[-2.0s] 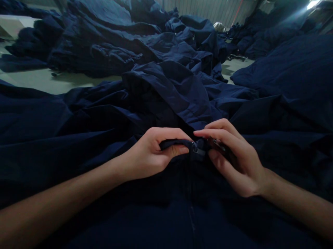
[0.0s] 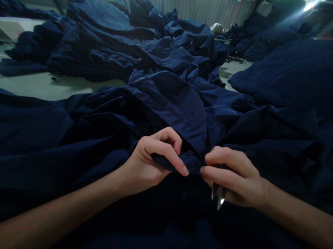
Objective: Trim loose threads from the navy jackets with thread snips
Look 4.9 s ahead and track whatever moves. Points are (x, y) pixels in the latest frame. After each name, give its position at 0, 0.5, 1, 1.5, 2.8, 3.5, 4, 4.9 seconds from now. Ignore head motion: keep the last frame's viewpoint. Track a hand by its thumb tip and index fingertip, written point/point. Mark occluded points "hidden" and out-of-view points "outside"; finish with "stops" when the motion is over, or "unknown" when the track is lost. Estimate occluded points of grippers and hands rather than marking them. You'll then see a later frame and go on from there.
navy hooded jacket: (183, 194) (183, 202) (186, 201) (184, 199) (189, 192) (189, 191) stops
black thread snips: (219, 192) (219, 196) (230, 193) (220, 174) (229, 158) (230, 160) (225, 162) (220, 164)
left hand: (187, 164)/(185, 180) (188, 167)/(189, 181) (200, 177)/(196, 147) (189, 162)/(191, 156) (189, 162)/(180, 174) (194, 158)/(198, 156) (196, 168)/(196, 165) (193, 176)/(195, 182)
right hand: (207, 172)/(201, 179) (203, 180)/(202, 183) (209, 171)/(208, 179) (198, 164)/(195, 157) (206, 152)/(203, 151) (204, 153)/(203, 150) (204, 156)/(203, 148) (217, 173)/(206, 156)

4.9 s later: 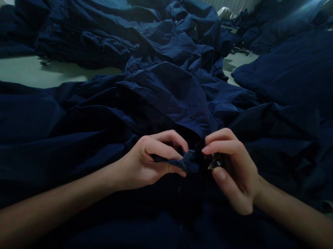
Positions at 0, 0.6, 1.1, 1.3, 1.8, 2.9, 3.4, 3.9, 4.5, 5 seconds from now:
black thread snips: (216, 163) (216, 172) (219, 165) (215, 171) (213, 167) (214, 159) (216, 159) (223, 164) (206, 173) (217, 160)
left hand: (188, 172)/(189, 179) (187, 165)/(185, 172) (189, 167)/(188, 171) (187, 165)/(190, 169) (188, 167)/(186, 170) (187, 162)/(188, 167) (191, 173)/(182, 172) (190, 166)/(190, 167) (191, 167)/(188, 169) (190, 165)/(190, 163)
right hand: (212, 171)/(202, 154) (198, 165)/(195, 168) (204, 160)/(201, 163) (194, 165)/(194, 161) (197, 166)/(200, 171) (190, 159)/(188, 149) (192, 155)/(198, 158) (200, 164)/(200, 151) (200, 169)/(195, 167) (201, 159)/(199, 161)

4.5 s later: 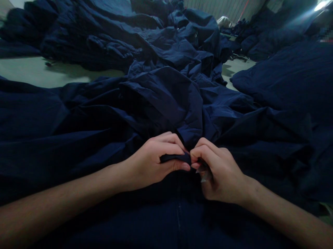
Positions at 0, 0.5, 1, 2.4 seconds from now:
navy hooded jacket: (180, 188) (179, 188) (179, 189) (192, 214)
black thread snips: (204, 174) (216, 161) (206, 167) (200, 170)
left hand: (190, 167)/(187, 169) (189, 165)/(189, 164) (191, 166)/(187, 166) (152, 183)/(170, 176)
right hand: (199, 169)/(194, 167) (200, 159)/(198, 161) (197, 163)/(192, 166) (188, 173)/(183, 159)

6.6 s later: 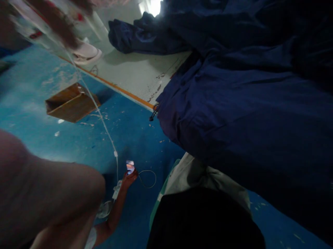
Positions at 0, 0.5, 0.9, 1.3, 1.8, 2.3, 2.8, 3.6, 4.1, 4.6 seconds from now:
navy hooded jacket: hidden (293, 116) (301, 106) (331, 84) outside outside outside outside outside (297, 89)

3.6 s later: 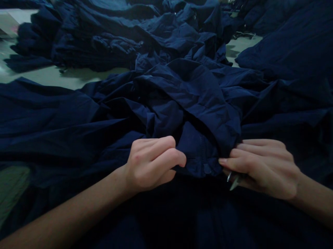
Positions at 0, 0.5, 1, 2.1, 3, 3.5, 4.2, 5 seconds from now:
navy hooded jacket: (195, 187) (199, 191) (182, 171) (187, 165) (195, 192) hidden hidden (196, 192)
black thread snips: (234, 180) (229, 170) (205, 85) (287, 199) (254, 124) hidden hidden (230, 162)
left hand: (172, 154)/(178, 166) (172, 152)/(173, 165) (147, 80)/(143, 64) outside (169, 180)/(166, 142) unknown
right hand: (223, 168)/(220, 170) (215, 162)/(213, 163) (198, 100)/(200, 80) (257, 195)/(232, 184) (231, 121)/(226, 101) unknown

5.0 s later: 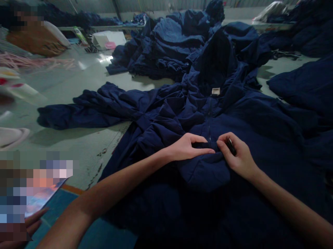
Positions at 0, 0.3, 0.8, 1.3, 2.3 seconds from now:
black thread snips: (231, 146) (229, 143) (224, 144) (223, 145) (222, 146)
smartphone: (36, 190) (36, 190) (36, 190) (86, 161) (86, 170)
left hand: (221, 153)/(206, 155) (211, 142)/(211, 133) (128, 171)/(126, 157) (130, 164)/(112, 150) (91, 173)/(85, 157)

